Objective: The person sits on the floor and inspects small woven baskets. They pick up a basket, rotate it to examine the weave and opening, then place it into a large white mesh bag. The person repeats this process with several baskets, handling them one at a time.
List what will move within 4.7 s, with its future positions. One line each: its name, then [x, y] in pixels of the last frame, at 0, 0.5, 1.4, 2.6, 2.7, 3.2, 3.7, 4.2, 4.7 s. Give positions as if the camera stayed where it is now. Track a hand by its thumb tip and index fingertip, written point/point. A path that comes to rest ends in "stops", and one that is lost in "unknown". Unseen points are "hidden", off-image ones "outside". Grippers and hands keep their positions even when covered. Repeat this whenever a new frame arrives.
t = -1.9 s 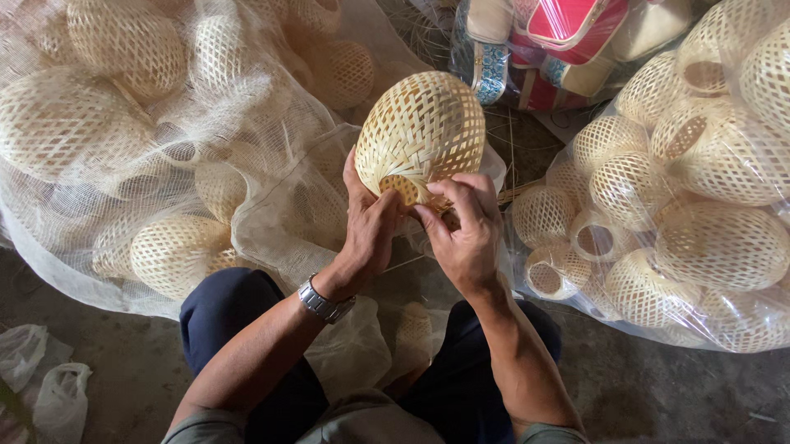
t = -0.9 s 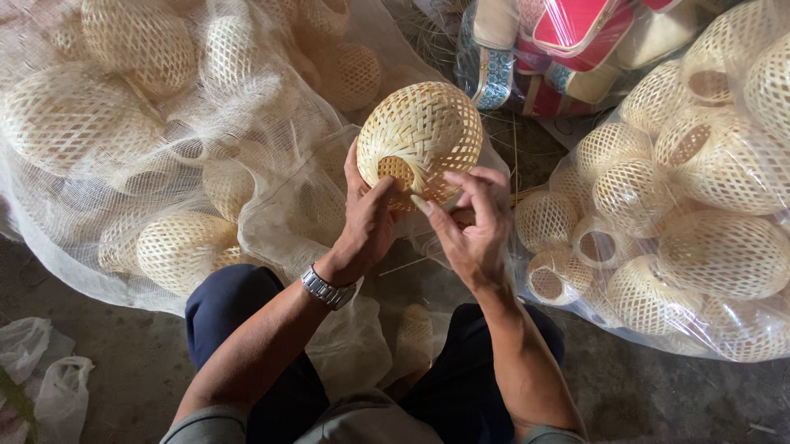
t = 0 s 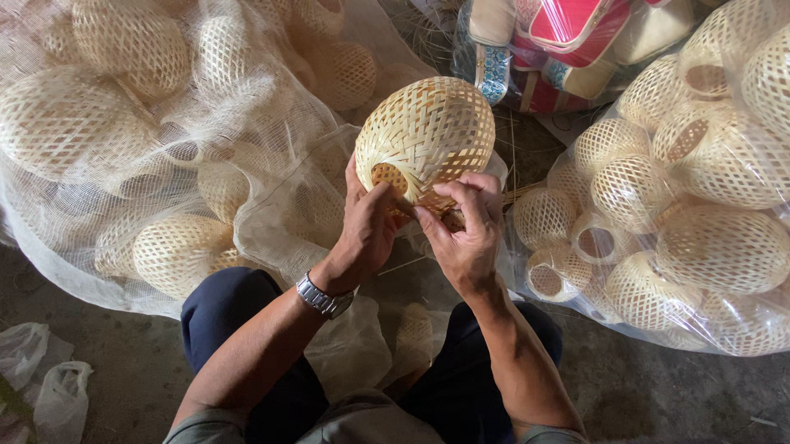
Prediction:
oval woven bamboo basket: [425, 142] [427, 139] [428, 135] [432, 137] [433, 138] [425, 135] [426, 135] [415, 136] [418, 123]
right hand: [416, 212]/[438, 187] [415, 213]/[447, 183] [419, 212]/[453, 185] [420, 212]/[459, 180] [421, 212]/[457, 181] [418, 213]/[447, 184] [416, 212]/[447, 186] [414, 211]/[436, 185] [430, 209]/[453, 178]

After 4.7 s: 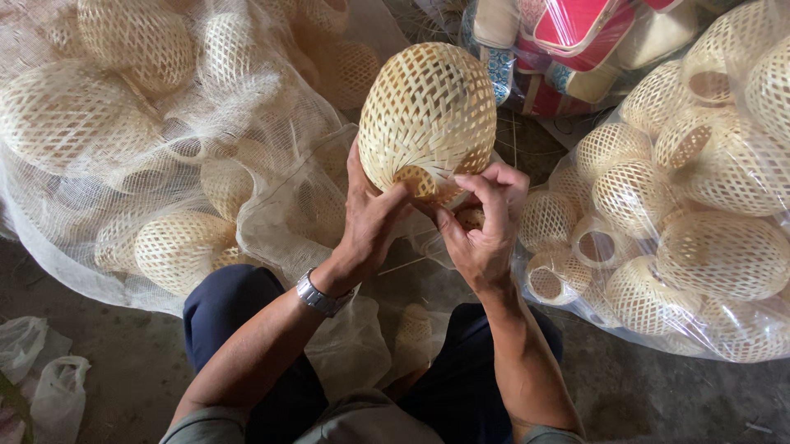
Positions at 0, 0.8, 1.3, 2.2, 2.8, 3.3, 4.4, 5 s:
oval woven bamboo basket: [428, 121] [423, 129] [432, 131] [428, 137] [430, 136] [450, 131] [430, 131] [429, 129]
round wooden shaping tool: [470, 218] [461, 217] [471, 215] [461, 215] [466, 215] [493, 224] [467, 219] [474, 219]
left hand: [407, 184]/[372, 122] [404, 191]/[369, 131] [415, 183]/[369, 122] [405, 189]/[366, 125] [406, 189]/[369, 130] [407, 176]/[384, 135] [407, 188]/[368, 129] [404, 187]/[365, 128]
right hand: [438, 207]/[462, 176] [421, 209]/[450, 180] [437, 198]/[477, 158] [421, 207]/[451, 178] [429, 203]/[452, 179] [456, 199]/[509, 141] [432, 202]/[456, 177] [437, 202]/[464, 176]

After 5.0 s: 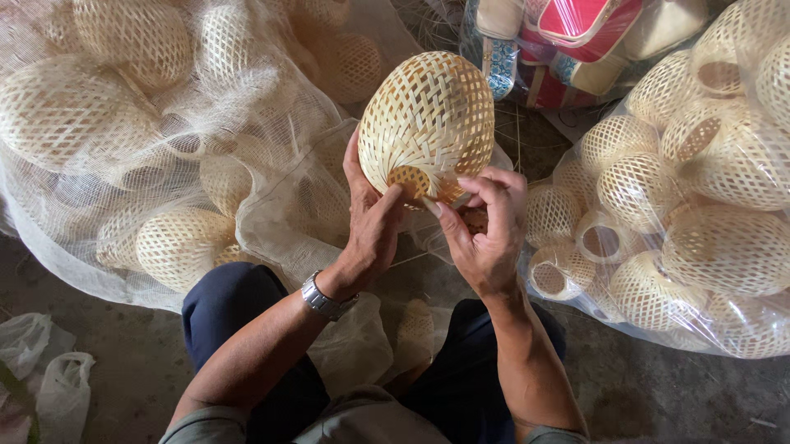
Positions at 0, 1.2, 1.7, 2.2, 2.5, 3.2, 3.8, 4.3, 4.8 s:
oval woven bamboo basket: [427, 127] [442, 120] [440, 135] [413, 158] [403, 168] [410, 170] [407, 171] [404, 170] [401, 170]
round wooden shaping tool: [474, 220] [467, 234] [465, 240] [459, 248] [460, 248] [459, 207] [443, 211] [441, 204] [434, 207]
left hand: [403, 187]/[361, 127] [403, 169]/[367, 109] [360, 159]/[369, 114] [330, 149]/[377, 130] [333, 141]/[375, 138] [334, 145]/[368, 134] [330, 143]/[364, 134] [333, 139]/[372, 130] [332, 138]/[378, 134]
right hand: [436, 203]/[464, 176] [460, 189]/[504, 136] [457, 196]/[508, 144] [437, 209]/[475, 153] [449, 199]/[466, 166] [482, 188]/[478, 195] [428, 227]/[450, 196] [416, 222]/[466, 174] [400, 225]/[458, 182]

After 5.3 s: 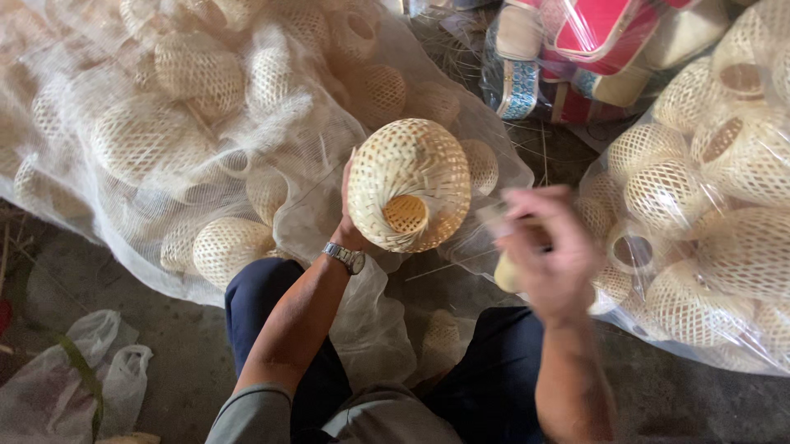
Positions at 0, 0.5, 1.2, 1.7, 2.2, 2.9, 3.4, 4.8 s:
oval woven bamboo basket: [409, 185] [420, 187] [422, 172] [646, 91] outside outside hidden hidden
round wooden shaping tool: [507, 249] [488, 237] [476, 247] hidden hidden hidden hidden hidden
left hand: [354, 163]/[386, 150] [363, 161]/[408, 153] [343, 153]/[377, 144] [358, 143]/[388, 145] [364, 150]/[380, 152] [362, 160]/[373, 164] [366, 152]/[374, 150] [273, 219]/[269, 172]
right hand: [492, 219]/[505, 202] [438, 241]/[467, 186] [429, 259]/[469, 202] [611, 198]/[701, 169] outside outside unknown

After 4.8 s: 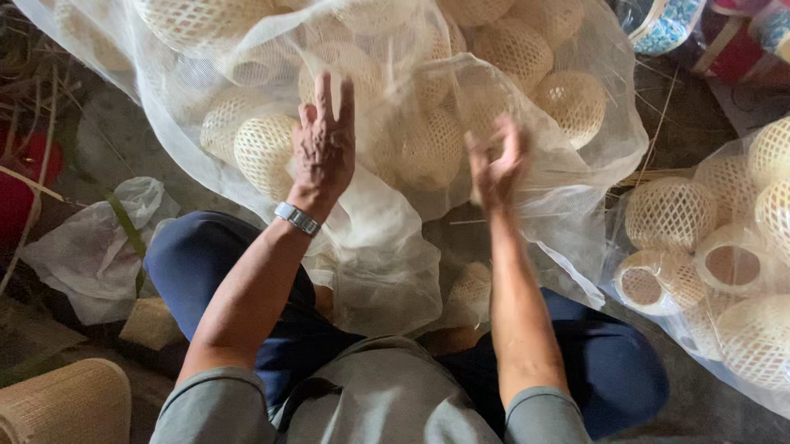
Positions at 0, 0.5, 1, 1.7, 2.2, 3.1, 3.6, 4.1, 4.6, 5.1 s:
round wooden shaping tool: hidden hidden [740, 251] [681, 238] [673, 164] hidden hidden hidden hidden hidden
large white mesh bag: [364, 111] [362, 110] [364, 124] [381, 123] [356, 112] hidden hidden [394, 78] [372, 48] [391, 66]
left hand: [336, 135]/[343, 79] [460, 293]/[465, 280] [450, 259]/[473, 260] [391, 71]/[384, 53] [534, 213]/[513, 108] unknown
right hand: [471, 134]/[495, 116] [528, 168]/[528, 168] [675, 234]/[673, 229] [696, 177]/[697, 168] [626, 100]/[612, 90] [661, 380]/[681, 385] [679, 316]/[741, 307] [659, 149]/[688, 106] [589, 75]/[619, 49] [749, 93]/[723, 68]

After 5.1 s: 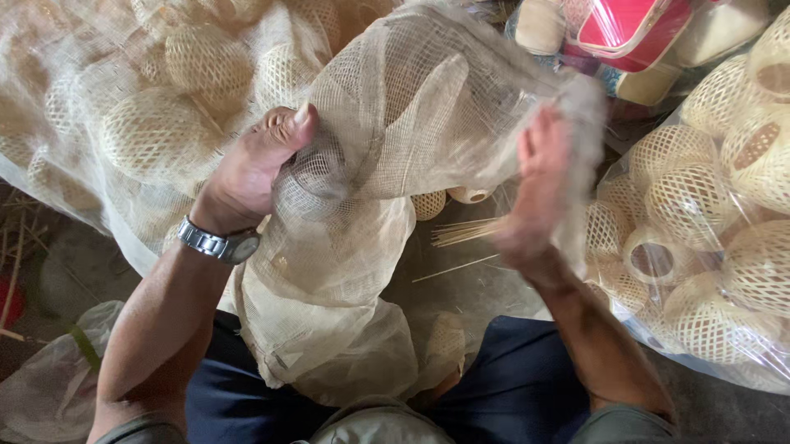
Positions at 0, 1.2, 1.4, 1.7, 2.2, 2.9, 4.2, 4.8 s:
large white mesh bag: [290, 179] [267, 177] [275, 175] [279, 179] [285, 170] [295, 186] [285, 173] [284, 189]
left hand: [297, 134]/[318, 161] [398, 194]/[392, 156] [392, 187]/[395, 154] [379, 150]/[366, 153] [429, 185]/[432, 155] [460, 107]/[428, 105] [483, 102]/[489, 53] [454, 254]/[445, 212]
right hand: [555, 143]/[548, 122] [446, 166]/[428, 172] [453, 157]/[457, 166] [421, 205]/[442, 143] [467, 174]/[443, 155] [443, 151]/[512, 94] [474, 160]/[460, 170] [492, 115]/[477, 106]

